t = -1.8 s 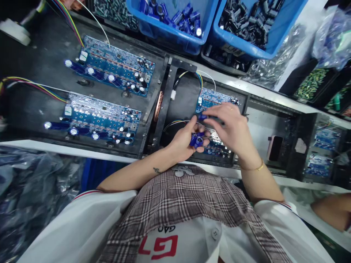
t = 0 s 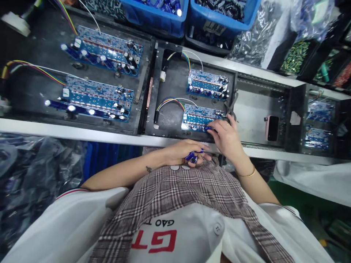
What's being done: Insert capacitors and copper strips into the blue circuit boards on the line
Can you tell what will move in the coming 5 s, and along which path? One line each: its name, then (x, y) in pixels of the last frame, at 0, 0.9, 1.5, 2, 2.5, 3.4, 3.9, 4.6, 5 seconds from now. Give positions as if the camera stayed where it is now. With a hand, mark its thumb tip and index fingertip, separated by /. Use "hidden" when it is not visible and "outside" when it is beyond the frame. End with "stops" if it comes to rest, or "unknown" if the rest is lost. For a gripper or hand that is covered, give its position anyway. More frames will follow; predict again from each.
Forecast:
handful of blue capacitors: (192, 156) (188, 148) (188, 147) (182, 149) (179, 155) outside hidden hidden hidden
black tray with two blue circuit boards: (320, 124) (320, 124) (320, 124) (320, 124) (320, 124) (320, 124) (320, 124) (270, 110) (270, 108)
single blue capacitor: hidden (198, 135) (194, 127) (192, 127) hidden hidden hidden hidden hidden
left hand: (205, 151)/(211, 152) (197, 133)/(199, 144) (193, 143)/(198, 142) (188, 136)/(189, 151) (191, 147)/(192, 151) outside/(180, 1) unknown
right hand: (210, 130)/(206, 127) (205, 134)/(201, 127) (199, 129)/(194, 128) (197, 133)/(192, 127) (188, 127)/(185, 125) unknown

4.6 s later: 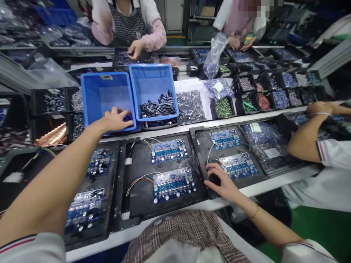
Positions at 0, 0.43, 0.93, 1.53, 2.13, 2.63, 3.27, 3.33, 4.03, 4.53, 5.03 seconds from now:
handful of blue capacitors: hidden hidden (117, 106) (119, 130) (146, 196) (146, 201) (146, 194) (145, 194) (144, 193) (142, 190) (142, 191)
black tray with two blue circuit boards: (226, 155) (224, 155) (190, 166) (151, 172) stops
single blue capacitor: hidden hidden hidden (144, 164) (168, 160) (165, 160) (159, 162) hidden hidden hidden hidden
single blue capacitor: hidden hidden hidden hidden hidden hidden (151, 177) (149, 177) (156, 162) stops
left hand: (137, 122)/(129, 113) (134, 119)/(133, 114) (122, 106)/(122, 101) (122, 113)/(125, 112) (153, 177)/(157, 182) (151, 180)/(151, 183) (149, 176)/(153, 178) (149, 176)/(151, 181) (146, 177)/(149, 177) (144, 176)/(147, 177) (142, 175)/(146, 176)
right hand: (206, 181)/(209, 179) (200, 182)/(204, 180) (153, 199)/(155, 191) (127, 169)/(126, 169) (170, 161)/(166, 160) (168, 159)/(164, 160) (163, 163)/(157, 162) (158, 169)/(152, 164) (157, 162)/(155, 161) stops

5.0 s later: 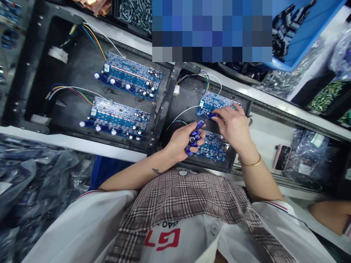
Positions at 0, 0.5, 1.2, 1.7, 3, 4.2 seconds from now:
handful of blue capacitors: (194, 139) (195, 140) (193, 142) (195, 149) (191, 182) (181, 183)
left hand: (199, 123)/(204, 127) (203, 125)/(205, 127) (198, 124)/(206, 126) (206, 133)/(213, 135) (200, 166)/(205, 175) (193, 166)/(195, 177)
right hand: (215, 117)/(210, 113) (210, 122)/(205, 114) (203, 113)/(202, 112) (209, 138)/(206, 130) (205, 179)/(201, 170) (196, 165)/(191, 160)

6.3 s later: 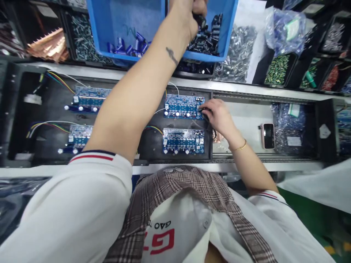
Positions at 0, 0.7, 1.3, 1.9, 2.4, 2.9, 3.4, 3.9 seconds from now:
handful of black capacitors: (200, 22) (186, 128) (189, 134) (188, 132) (188, 130) (189, 160) (184, 143) (197, 96)
single black capacitor: hidden hidden hidden hidden (195, 120) (202, 111) (203, 110) (212, 114)
left hand: outside/(209, 15) (192, 117)/(196, 123) (195, 123)/(197, 128) (195, 122)/(200, 124) (193, 120)/(195, 124) (198, 145)/(202, 150) (192, 128)/(198, 127) (201, 94)/(209, 94)
right hand: (204, 111)/(198, 111) (202, 117)/(199, 113) (200, 116)/(197, 116) (201, 115)/(197, 115) (198, 117)/(195, 115) (205, 109)/(202, 110) (205, 110)/(202, 110) (213, 119)/(210, 110)

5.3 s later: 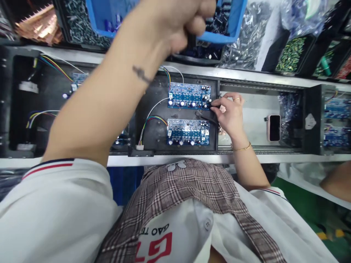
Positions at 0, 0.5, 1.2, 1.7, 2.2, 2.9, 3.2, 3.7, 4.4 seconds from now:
handful of black capacitors: hidden (187, 150) (189, 158) (189, 173) (193, 163) (193, 163) (193, 163) hidden hidden
left hand: outside/(212, 11) (200, 138)/(200, 150) (201, 139)/(201, 144) (205, 161)/(212, 158) (199, 150)/(205, 157) (202, 164)/(209, 163) (202, 154)/(206, 160) (202, 161)/(206, 157) (202, 156)/(208, 158)
right hand: (215, 107)/(213, 107) (215, 107)/(212, 109) (209, 147)/(202, 139) (207, 137)/(202, 134) (206, 141)/(200, 136) (205, 143)/(205, 142) (204, 149)/(201, 143) (214, 142)/(212, 137) (213, 140)/(210, 139)

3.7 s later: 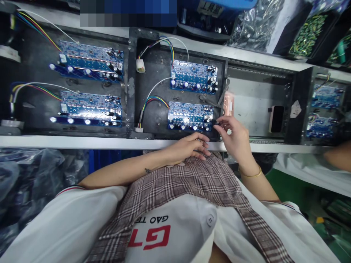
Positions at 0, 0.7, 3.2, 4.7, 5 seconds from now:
left hand: (204, 146)/(208, 142) (205, 140)/(211, 142) (211, 28)/(212, 28) (208, 99)/(209, 100) (208, 100)/(209, 99)
right hand: (218, 127)/(216, 122) (217, 125)/(214, 124) (214, 134)/(209, 133) (217, 111)/(214, 110) (217, 111)/(211, 110)

